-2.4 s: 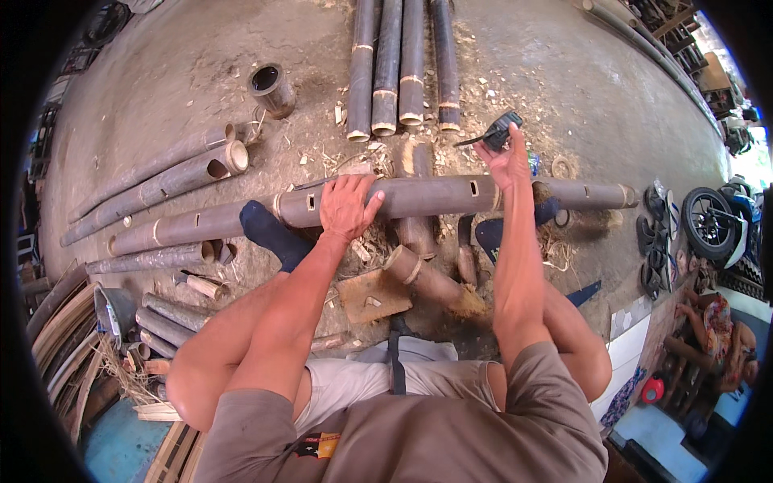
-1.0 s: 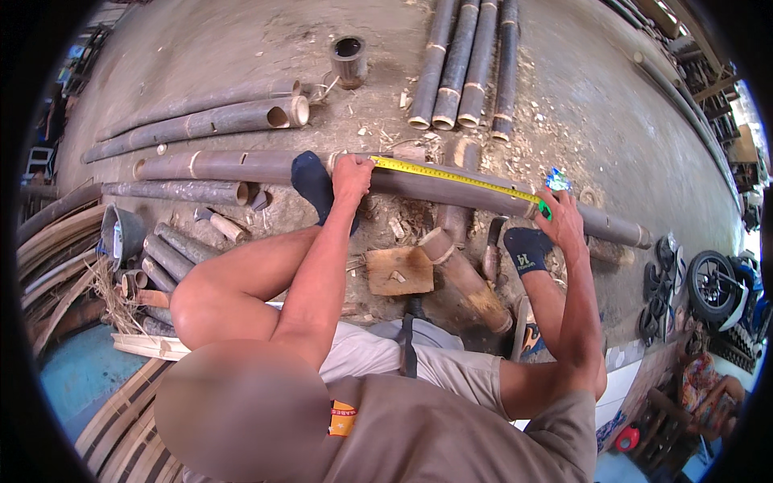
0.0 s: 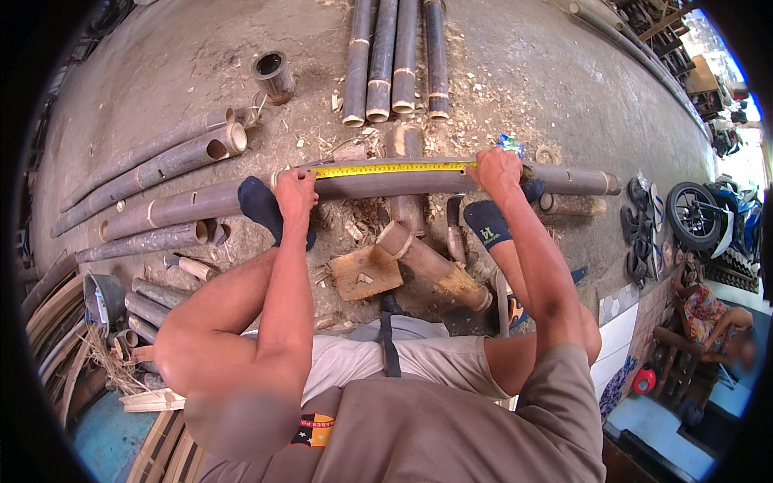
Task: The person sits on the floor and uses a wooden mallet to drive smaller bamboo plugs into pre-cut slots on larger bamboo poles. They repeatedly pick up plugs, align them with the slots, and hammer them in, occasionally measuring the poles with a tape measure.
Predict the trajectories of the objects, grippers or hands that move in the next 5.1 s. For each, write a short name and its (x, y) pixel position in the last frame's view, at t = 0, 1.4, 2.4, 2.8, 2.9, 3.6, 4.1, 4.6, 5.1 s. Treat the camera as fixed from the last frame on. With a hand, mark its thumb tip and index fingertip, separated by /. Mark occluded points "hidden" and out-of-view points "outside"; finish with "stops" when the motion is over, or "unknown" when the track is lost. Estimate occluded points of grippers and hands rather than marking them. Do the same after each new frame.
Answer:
green and black tape measure: (488, 167) (480, 165) (448, 132) stops
wooden-handled carving knife: (455, 232) (455, 232) (455, 232) (456, 227) (458, 228) (400, 212) (403, 218) (408, 251) (452, 238)
left hand: (312, 172)/(311, 179) (382, 175)/(371, 162) (382, 180)/(361, 149) (383, 178)/(363, 152) (385, 177)/(365, 151) (385, 177)/(362, 150) (383, 177)/(360, 152) (383, 174)/(361, 149) (370, 204)/(369, 158)
right hand: (473, 169)/(484, 163) (479, 163)/(483, 162) (435, 136)/(447, 118) (443, 228)/(461, 223) (445, 234)/(462, 228) (392, 199)/(400, 205) (397, 207)/(404, 214) (397, 222)/(405, 229) (443, 240)/(455, 230)

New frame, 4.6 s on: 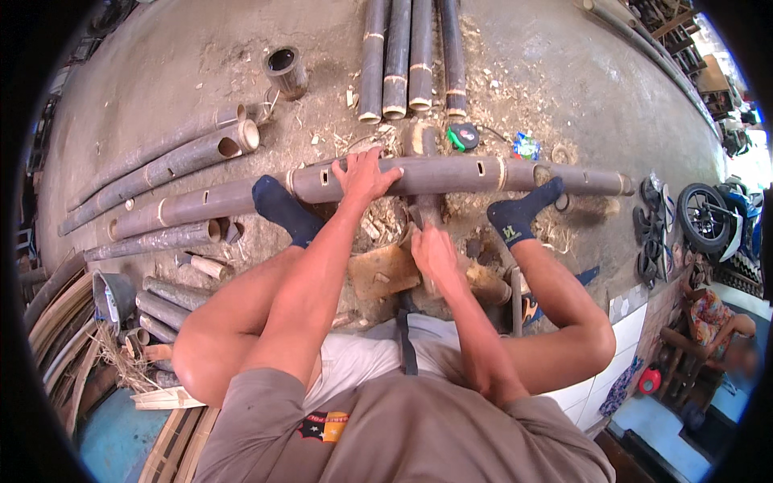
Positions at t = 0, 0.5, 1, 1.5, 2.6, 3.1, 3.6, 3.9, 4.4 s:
wooden-handled carving knife: (426, 251) (468, 237) (464, 233) (464, 233) (464, 233) (464, 239) (472, 238) (464, 223) (437, 243)
medium-length dark bamboo pole: (423, 39) (423, 39) (423, 39) (435, 34) (561, 128) (423, 50) (420, 53) (417, 53) (423, 54)
left hand: (401, 172)/(378, 145) (387, 201)/(387, 155) (385, 202)/(384, 157) (391, 208)/(388, 161) (437, 130)/(427, 87) (459, 106)/(429, 72) (455, 107)/(426, 78) (451, 108)/(418, 78) (457, 106)/(424, 80)
right hand: (415, 221)/(423, 228) (460, 238)/(471, 228) (445, 164)/(457, 169) (411, 100)/(428, 105) (622, 298)/(622, 265) (459, 242)/(469, 225) (467, 241)/(474, 225) (450, 214)/(458, 208) (421, 215)/(429, 220)

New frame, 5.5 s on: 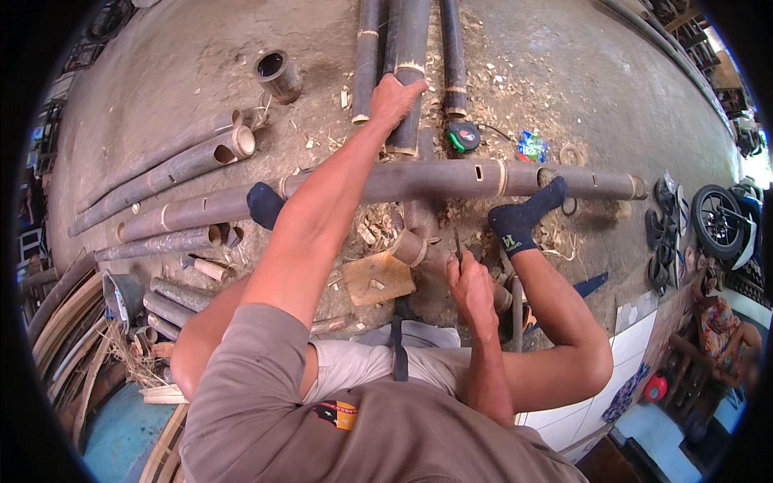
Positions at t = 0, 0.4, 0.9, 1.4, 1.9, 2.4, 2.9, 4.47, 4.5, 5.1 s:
wooden-handled carving knife: (463, 266) (450, 249) (443, 207) (237, 53) (255, 61) (287, 59) (375, 170) (470, 206) (469, 203) (470, 183)
frayed bamboo mallet: (441, 264) (441, 264) (441, 264) (445, 259) (477, 244) (507, 221) (540, 252) (557, 245) (556, 245) (556, 238)
medium-length dark bamboo pole: (412, 51) (433, 48) stops
left hand: (428, 86)/(399, 85) (465, 104)/(446, 73) (453, 211)/(438, 200) (251, 40)/(253, 43) (269, 52)/(260, 62) (310, 52)/(295, 57) (383, 183)/(379, 159) (478, 210)/(469, 187) (480, 211)/(472, 189) (483, 196)/(474, 175)
right hand: (453, 259)/(460, 264) (446, 261)/(453, 238) (455, 265)/(473, 231) (447, 287)/(462, 262) (528, 251)/(478, 241) (569, 264)/(499, 228) (541, 306)/(518, 270) (526, 290)/(537, 259) (524, 293)/(538, 260) (523, 287)/(541, 259)

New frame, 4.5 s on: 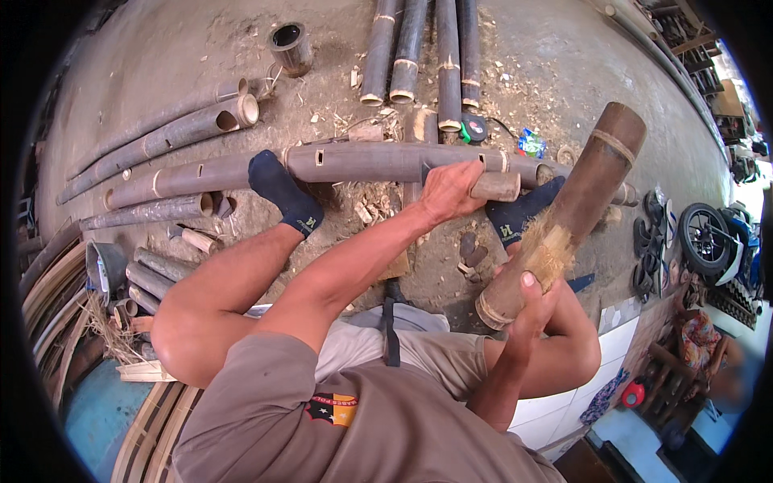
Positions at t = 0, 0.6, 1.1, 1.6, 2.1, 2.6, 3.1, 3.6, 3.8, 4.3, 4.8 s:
wooden-handled carving knife: (472, 184) (474, 166) (471, 157) (470, 162) (467, 162) (460, 161) (468, 166) (463, 167) (461, 139) (334, 128) (340, 137)
frayed bamboo mallet: (560, 225) (558, 221) (591, 213) (653, 269) (518, 220) (515, 205) (590, 224) (537, 209) (551, 205) (488, 184) (460, 183)
left hand: (481, 194)/(476, 171) (484, 180)/(478, 159) (482, 172)/(475, 155) (480, 173)/(473, 156) (473, 178)/(470, 161) (460, 171)/(464, 153) (471, 178)/(472, 158) (469, 180)/(467, 160) (477, 136)/(460, 124) (339, 110)/(342, 117) (341, 120)/(349, 129)
right hand: (525, 271)/(537, 243) (522, 267)/(538, 244) (532, 251)/(559, 239) (547, 288)/(559, 274) (513, 260)/(522, 247) (500, 231)/(510, 220) (572, 235)/(571, 230) (522, 234)/(528, 223) (530, 236)/(541, 227) (459, 232)/(480, 207) (440, 237)/(464, 207)

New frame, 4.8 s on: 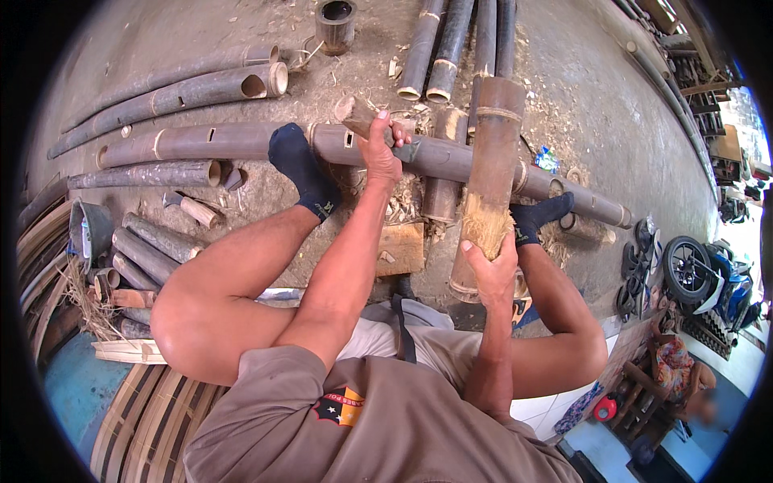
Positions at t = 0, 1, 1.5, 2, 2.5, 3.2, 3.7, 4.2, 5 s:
wooden-handled carving knife: (376, 129) (371, 136) (386, 144) (377, 143) (371, 116) (361, 73) (293, 1) (352, 2) (492, 181)
frayed bamboo mallet: (489, 193) (440, 63) (152, 34) hidden (174, 72) (581, 178) (549, 181) (568, 194) (556, 233)
left hand: (382, 112)/(386, 122) (392, 124)/(389, 125) (405, 132)/(402, 127) (393, 139)/(398, 127) (396, 145)/(391, 132) (382, 60)/(390, 75) outside (388, 3)/(374, 5) (500, 195)/(498, 175)
right hand: (467, 243)/(490, 216) (432, 141)/(489, 48) (240, 87)/(230, 2) (205, 81)/outside (317, 123)/(286, 38) (540, 233)/(584, 206) (521, 237)/(550, 213) (516, 245)/(538, 227) (521, 277)/(536, 258)

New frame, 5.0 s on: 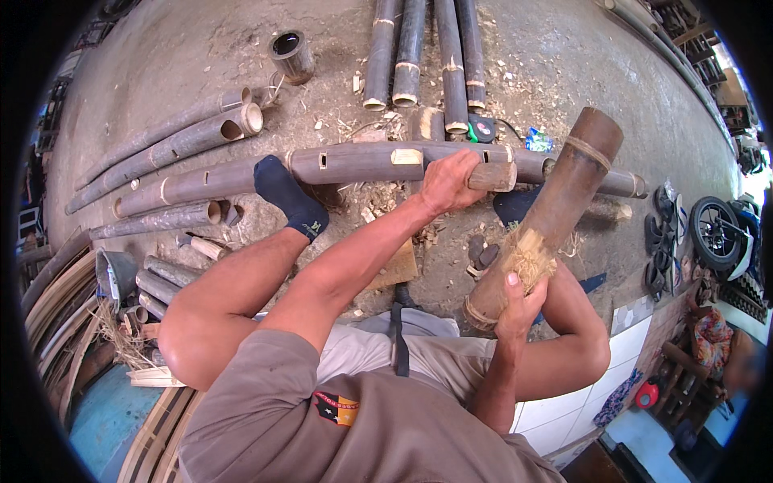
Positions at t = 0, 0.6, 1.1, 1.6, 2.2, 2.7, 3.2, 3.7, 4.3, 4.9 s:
wooden-handled carving knife: (471, 176) (470, 169) (466, 165) (466, 169) (459, 172) (266, 69) (256, 38) (318, 110) (345, 148) (350, 152)
frayed bamboo mallet: (546, 220) (518, 209) (576, 213) (647, 263) (511, 221) (529, 212) (512, 185) (482, 176) (458, 192) (280, 129)
left hand: (484, 189)/(476, 168) (486, 180)/(477, 160) (481, 177)/(474, 157) (476, 180)/(470, 163) (465, 182)/(463, 164) (279, 49)/(270, 56) (262, 24)/(253, 31) (324, 92)/(327, 98) (357, 135)/(357, 139) (370, 144)/(366, 137)
right hand: (509, 274)/(530, 251) (499, 242)/(531, 230) (556, 273)/(565, 265) (577, 275)/(575, 269) (510, 241)/(514, 226) (515, 235)/(524, 222) (496, 218)/(513, 202) (458, 230)/(498, 194) (441, 245)/(479, 201) (342, 153)/(287, 95)

